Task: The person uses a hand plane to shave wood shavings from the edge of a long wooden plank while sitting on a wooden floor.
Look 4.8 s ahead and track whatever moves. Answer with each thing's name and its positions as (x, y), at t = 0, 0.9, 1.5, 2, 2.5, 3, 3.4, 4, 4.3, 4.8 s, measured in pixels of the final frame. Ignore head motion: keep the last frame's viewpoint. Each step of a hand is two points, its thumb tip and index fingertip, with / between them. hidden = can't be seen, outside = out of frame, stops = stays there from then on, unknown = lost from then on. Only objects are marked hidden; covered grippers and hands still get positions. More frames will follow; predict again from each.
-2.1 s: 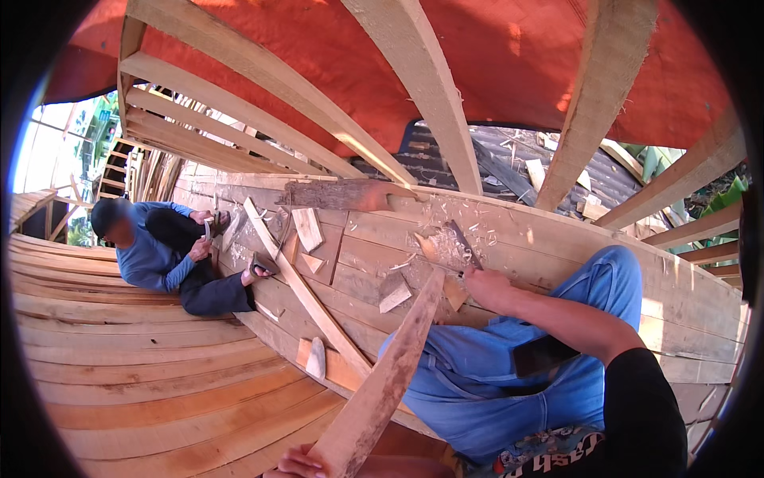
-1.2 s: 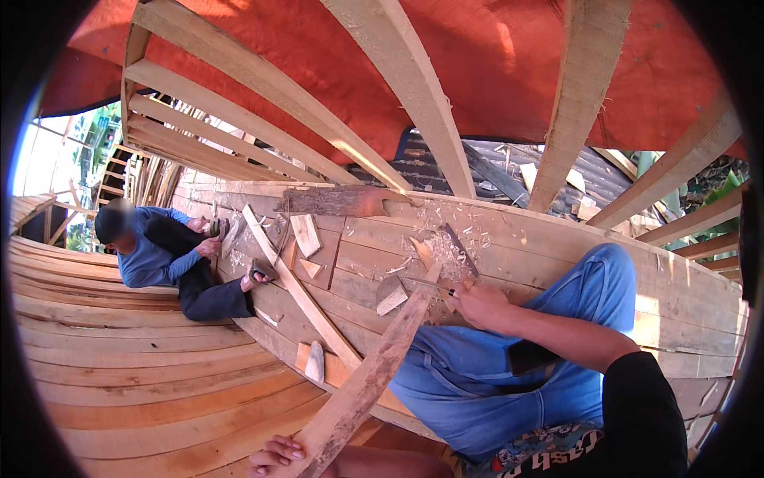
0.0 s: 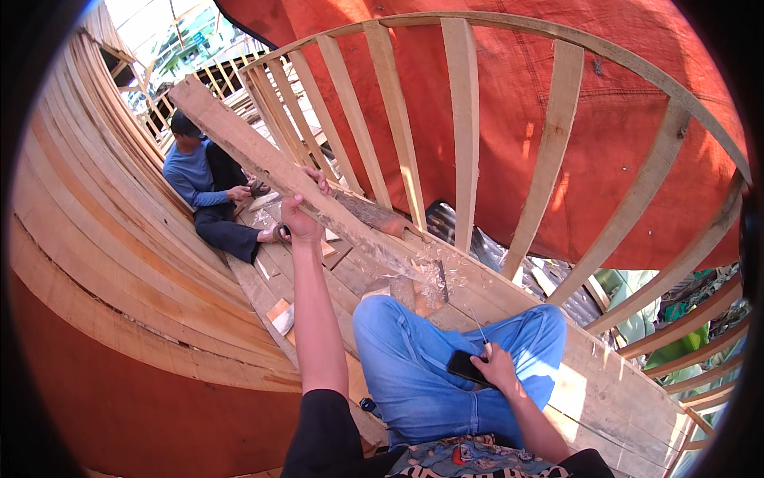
long tapered wooden plank: (304, 191) (332, 150) (314, 161) (304, 161) (300, 193) (313, 268) (345, 303) (356, 329) (357, 330) (363, 327)
metal knife: (485, 341) (472, 377) (463, 371) (410, 383) (403, 365) (462, 279) (449, 284) (431, 300) (430, 299) (434, 292)
black smartphone: (472, 368) (462, 402) (447, 400) (423, 415) (414, 417) stops
left hand: (298, 196)/(315, 174) (317, 145)/(352, 130) (301, 157)/(333, 142) (294, 163)/(322, 151) (276, 185)/(295, 168) (272, 279)/(286, 254) (308, 323)/(305, 291) (262, 389)/(246, 353) (255, 398)/(243, 360) (249, 400)/(244, 363)
right hand: (473, 358)/(487, 353) (461, 401)/(473, 379) (451, 399)/(460, 386) (420, 408)/(424, 394) (410, 390)/(415, 383) (462, 293)/(456, 304) (451, 301)/(452, 312) (442, 310)/(446, 315) (437, 314)/(442, 321) (442, 301)/(448, 312)

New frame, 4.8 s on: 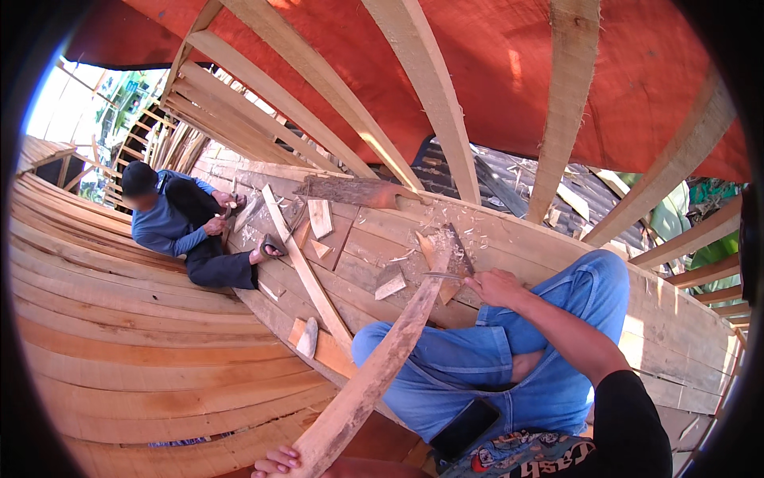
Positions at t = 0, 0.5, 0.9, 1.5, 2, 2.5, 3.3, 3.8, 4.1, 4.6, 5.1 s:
metal knife: (451, 276) (436, 283) (448, 276) (439, 295) (437, 293) (437, 292) (427, 307) (430, 312) (431, 318) (425, 318) (435, 303)
left hand: outside/(258, 477) outside outside outside outside outside outside/(259, 476) outside outside stops
right hand: (464, 286)/(475, 292) (456, 288)/(469, 293) (459, 288)/(462, 278) (461, 309)/(443, 292) (463, 320)/(440, 292) (462, 311)/(439, 292) (450, 328)/(431, 309) (462, 333)/(438, 313) (461, 335)/(444, 315) (462, 337)/(438, 315) (465, 324)/(445, 304)

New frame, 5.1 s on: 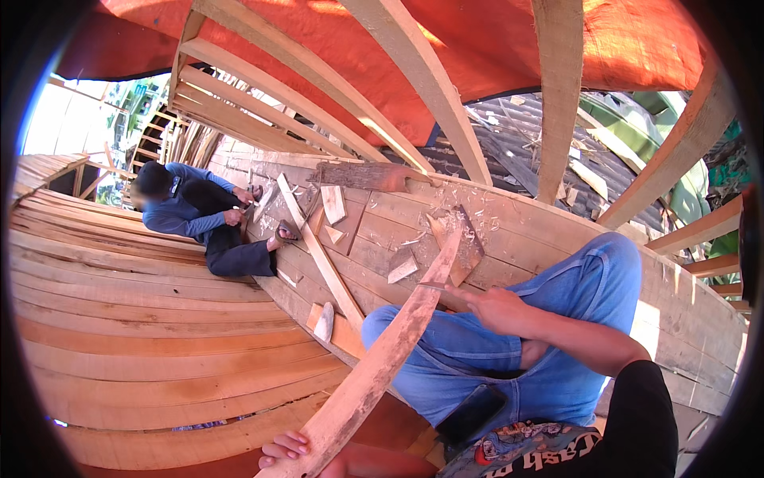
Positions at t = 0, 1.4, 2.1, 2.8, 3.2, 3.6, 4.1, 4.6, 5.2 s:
left hand: outside/(269, 462) outside/(267, 455) (281, 472)/(268, 450) (286, 477)/(273, 455) outside/(267, 458) outside/(265, 455) outside/(266, 458) outside/(268, 460) (281, 477)/(265, 455)
right hand: (474, 309)/(454, 288) (479, 295)/(458, 274) (476, 300)/(454, 279) (473, 299)/(451, 279) (474, 292)/(454, 272) (470, 301)/(450, 281) (472, 298)/(450, 279) (476, 298)/(456, 275) (473, 289)/(454, 272)

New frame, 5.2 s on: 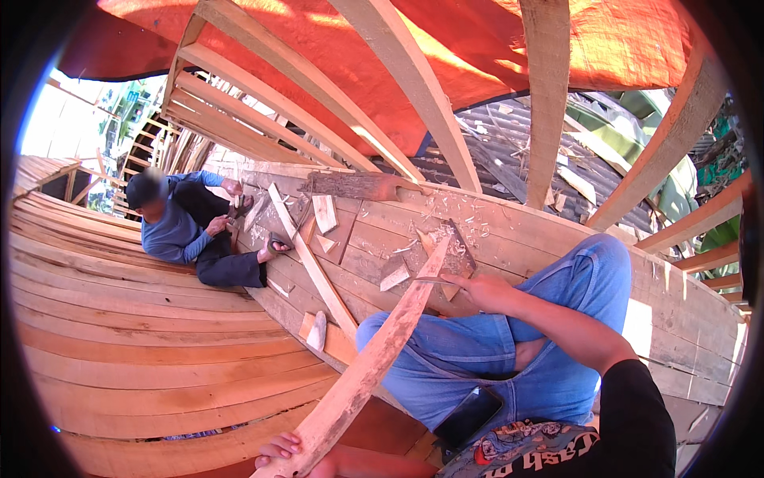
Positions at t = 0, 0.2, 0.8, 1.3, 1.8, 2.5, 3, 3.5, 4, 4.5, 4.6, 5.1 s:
long tapered wooden plank: (364, 375) (359, 375) (365, 373) (365, 373) (362, 373) (356, 369) stops
metal knife: (439, 280) (434, 282) (437, 279) (441, 277) (438, 282) (442, 277) (424, 294) (430, 279) (445, 264) (449, 262) (441, 274) (453, 259)
left hand: outside/(263, 462) outside/(259, 459) outside/(262, 460) outside/(262, 462) outside/(259, 460) (254, 461)/(262, 450) outside/(256, 448) (252, 476)/(256, 444) outside/(258, 446) (245, 470)/(256, 444) (248, 472)/(259, 445) (251, 473)/(261, 444)
right hand: (464, 294)/(446, 278) (461, 297)/(441, 279) (462, 290)/(447, 272) (475, 290)/(452, 269) (465, 294)/(448, 274) (454, 298)/(464, 282) (453, 298)/(462, 297) (453, 291)/(465, 298) (455, 280)/(468, 288) (454, 274)/(467, 285) (453, 280)/(466, 291) (460, 270)/(474, 283)

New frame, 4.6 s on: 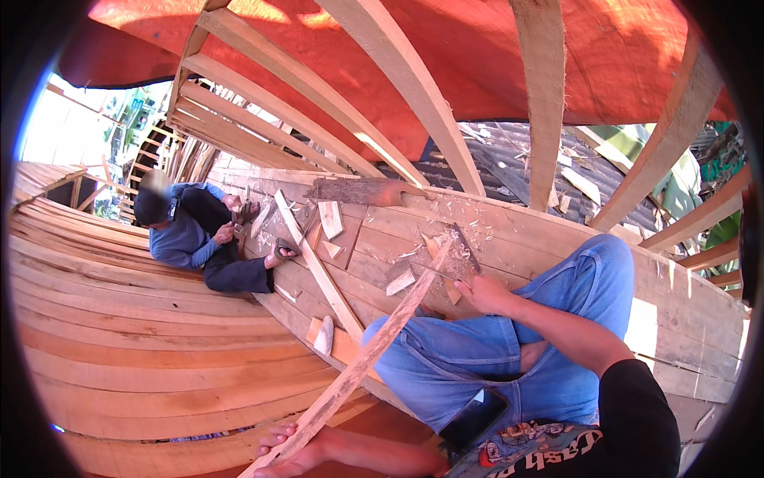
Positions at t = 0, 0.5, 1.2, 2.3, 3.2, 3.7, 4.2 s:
long tapered wooden plank: (353, 374) (357, 373) (348, 383) (203, 343) (197, 336) (212, 333) (216, 306)
metal knife: (446, 277) (458, 261) (455, 271) (476, 240) (470, 245) hidden hidden
left hand: (254, 473)/(266, 446) (257, 474)/(267, 445) (265, 473)/(268, 442) (202, 343)/(204, 347) (194, 328)/(196, 330) (219, 328)/(217, 332) (235, 299)/(222, 328)
right hand: (459, 283)/(472, 293) (466, 273)/(480, 285) (466, 274)/(477, 282) (483, 246)/(498, 260) (480, 244)/(488, 258) (459, 241)/(465, 252) (435, 263)/(444, 266)

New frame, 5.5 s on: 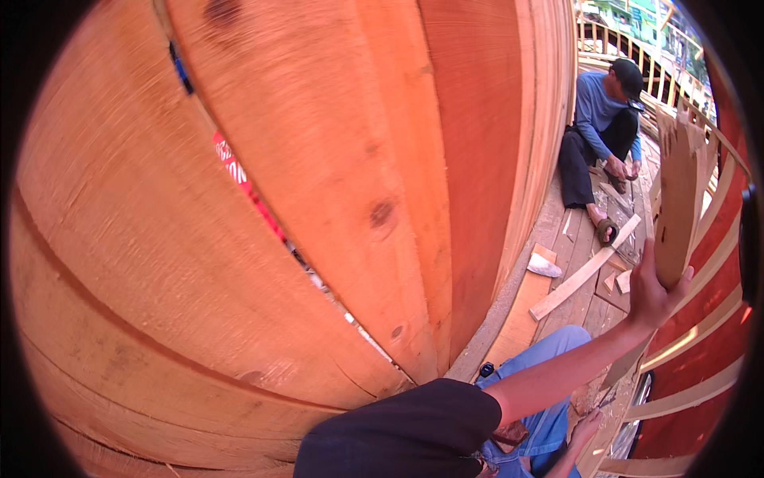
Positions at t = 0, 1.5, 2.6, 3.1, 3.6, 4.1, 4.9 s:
long tapered wooden plank: (672, 245) (614, 319) (604, 331) (604, 331) (607, 341) (607, 345) (601, 343)
left hand: (681, 268)/(663, 246) (621, 222)/(620, 231) (584, 240)/(609, 250) (578, 244)/(607, 253) (580, 276)/(614, 266) (577, 290)/(614, 276) (574, 291)/(597, 271)
right hand: (597, 407)/(592, 410) (580, 400)/(577, 407) (579, 402)/(577, 409) (579, 400)/(576, 407) (579, 403)/(578, 409) (579, 404)/(578, 410) (574, 406)/(572, 414)

